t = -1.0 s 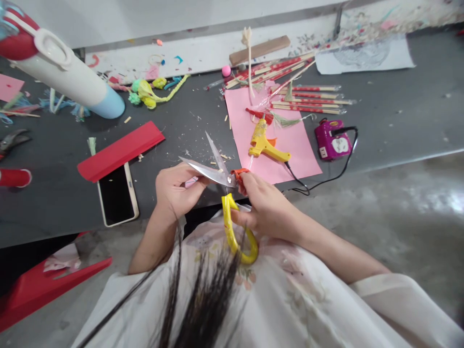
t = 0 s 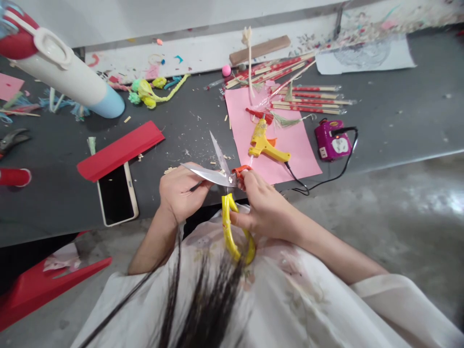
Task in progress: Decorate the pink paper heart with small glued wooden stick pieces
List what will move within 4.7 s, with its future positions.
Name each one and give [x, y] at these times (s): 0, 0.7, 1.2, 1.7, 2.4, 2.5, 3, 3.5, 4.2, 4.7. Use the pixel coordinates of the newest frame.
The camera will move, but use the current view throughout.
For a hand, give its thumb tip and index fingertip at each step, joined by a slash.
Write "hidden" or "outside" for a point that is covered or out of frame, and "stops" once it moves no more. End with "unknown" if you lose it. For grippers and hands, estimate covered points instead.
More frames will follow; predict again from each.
left hand: [213, 176]/[222, 175] [211, 176]/[219, 178] [211, 177]/[221, 180] [210, 179]/[217, 184] [214, 179]/[217, 180] [213, 180]/[215, 182] [212, 175]/[216, 178] stops
right hand: [224, 212]/[235, 189] [226, 211]/[237, 194] [226, 211]/[235, 188] [227, 209]/[236, 190] [225, 209]/[236, 190] [226, 209]/[235, 190] [222, 217]/[234, 189] [224, 213]/[235, 193] [220, 223]/[232, 185] [222, 227]/[233, 189]

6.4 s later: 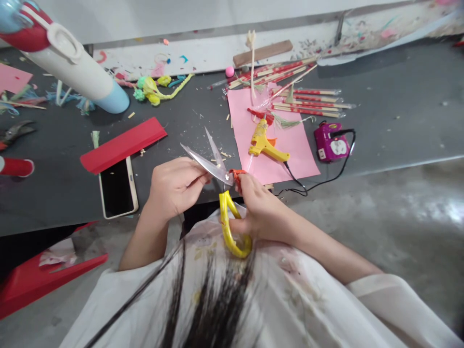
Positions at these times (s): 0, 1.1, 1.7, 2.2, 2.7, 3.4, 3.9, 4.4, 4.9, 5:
scissors with yellow and red handles: [228, 185] [227, 185] [227, 184] [229, 185] [231, 185] [233, 183] [235, 184] [234, 181] [242, 160] [241, 160]
short wooden stick: hidden hidden hidden hidden hidden hidden hidden [220, 169] [204, 161] [207, 160]
left hand: [207, 171]/[213, 180] [206, 173]/[211, 179] [206, 177]/[208, 182] [211, 173]/[211, 185] [210, 174]/[217, 180] [214, 172]/[220, 179] [214, 171]/[218, 182] [223, 171]/[216, 183] [205, 165]/[205, 174] [206, 167]/[207, 171]
right hand: [224, 219]/[232, 193] [225, 210]/[240, 194] [226, 210]/[237, 193] [223, 212]/[234, 186] [229, 210]/[242, 191] [229, 207]/[245, 192] [234, 209]/[246, 194] [234, 204]/[240, 192] [238, 182]/[248, 168] [238, 181]/[250, 165]

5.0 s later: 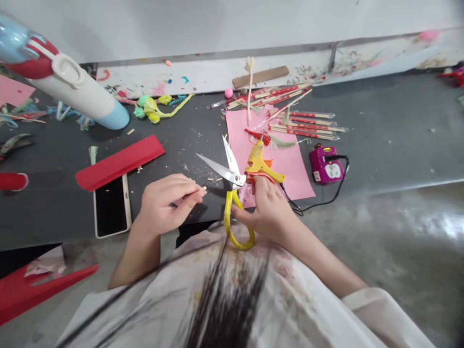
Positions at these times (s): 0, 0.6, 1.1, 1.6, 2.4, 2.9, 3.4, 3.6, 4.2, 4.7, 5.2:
scissors with yellow and red handles: [238, 184] [233, 172] [229, 169] [228, 169] [236, 164] [248, 169] [251, 181] [244, 195] [235, 197] stops
short wooden stick: [203, 189] [218, 190] [209, 184] [208, 181] [205, 175] [233, 204] [221, 196] [215, 178] stops
left hand: [201, 195]/[203, 200] [219, 192]/[224, 201] [213, 184]/[213, 194] [213, 169]/[217, 175] [206, 178]/[209, 181] [231, 206]/[234, 212] [226, 200]/[226, 206] [220, 181]/[217, 183] [216, 177]/[218, 180] [216, 181]/[219, 186] [211, 179]/[215, 183]
right hand: [233, 205]/[246, 189] [241, 181]/[244, 177] [250, 173]/[245, 173] [251, 171]/[246, 171] [256, 167]/[251, 169] [234, 193]/[252, 170] [244, 206]/[250, 191] [244, 224]/[237, 200] [233, 222]/[233, 202] [232, 220]/[237, 202] [230, 216]/[240, 207]

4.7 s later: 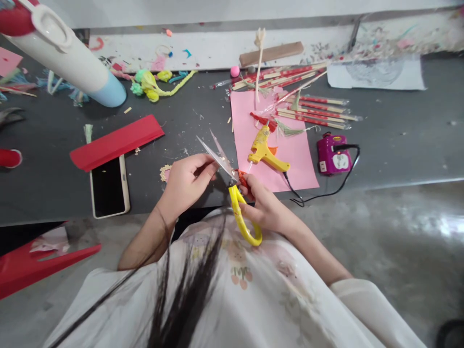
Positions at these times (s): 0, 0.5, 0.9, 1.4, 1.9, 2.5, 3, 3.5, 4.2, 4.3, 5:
scissors with yellow and red handles: [235, 182] [233, 181] [233, 182] [233, 185] [233, 185] [231, 186] [234, 190] [233, 191] [232, 193] [233, 194] [231, 197]
short wooden stick: [216, 160] [214, 160] [214, 163] [215, 167] [216, 169] [213, 167] [214, 176] [214, 177] [215, 175] [215, 178] [212, 181]
left hand: [216, 164]/[220, 170] [211, 162]/[215, 167] [211, 163]/[211, 173] [213, 167]/[210, 180] [216, 169]/[211, 184] [213, 166]/[207, 182] [215, 175]/[208, 188] [215, 176]/[209, 189] [216, 176]/[203, 192] [218, 179]/[207, 193] [219, 183]/[206, 195]
right hand: [232, 205]/[238, 188] [230, 201]/[240, 193] [229, 203]/[237, 192] [225, 212]/[231, 185] [228, 210]/[239, 197] [229, 206]/[237, 199] [229, 212]/[235, 193] [232, 213]/[242, 199] [227, 215]/[238, 204] stops

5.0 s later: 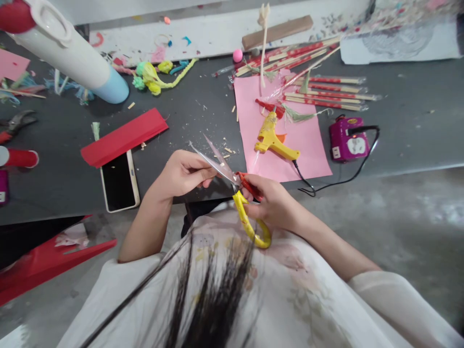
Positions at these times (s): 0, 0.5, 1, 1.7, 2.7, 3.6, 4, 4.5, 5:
scissors with yellow and red handles: [238, 187] [241, 190] [237, 196] [227, 202] [236, 200] [237, 190] stops
short wooden stick: [218, 170] [219, 171] [212, 180] [205, 189] [214, 187] [216, 181] [216, 179] [215, 179] [212, 181]
left hand: [225, 172]/[213, 185] [221, 173]/[217, 191] [213, 187]/[216, 181] [202, 198]/[206, 202] [210, 192]/[213, 200] [213, 185]/[215, 196] [213, 182]/[215, 193] [214, 181]/[211, 196] [216, 182]/[210, 198]
right hand: [234, 206]/[246, 197] [238, 209]/[242, 200] [234, 214]/[234, 205] [223, 225]/[228, 208] [235, 220]/[239, 212] [239, 208]/[248, 200] [238, 208]/[249, 200] [237, 218]/[244, 199] [232, 223]/[239, 194]

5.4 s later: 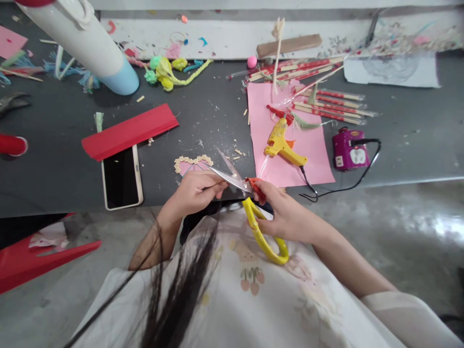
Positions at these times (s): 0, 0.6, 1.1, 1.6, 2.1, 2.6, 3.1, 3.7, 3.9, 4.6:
short wooden stick: [225, 181] [228, 180] [228, 178] [230, 184] [229, 183] [231, 177] [230, 185] [231, 184] [231, 182] [231, 189]
left hand: [230, 181]/[218, 200] [226, 181]/[221, 195] [227, 179]/[219, 194] [231, 184]/[219, 201] [231, 183]/[220, 199] [230, 179]/[231, 181] [232, 183]/[228, 196] [233, 183]/[225, 197] [230, 183]/[225, 197] [225, 186]/[227, 201]
right hand: [249, 221]/[248, 196] [248, 216]/[254, 203] [250, 215]/[261, 208] [249, 217]/[252, 199] [252, 216]/[260, 204] [249, 212]/[255, 194] [250, 215]/[257, 200] [252, 216]/[259, 206] [252, 214]/[260, 206] [251, 215]/[258, 202]

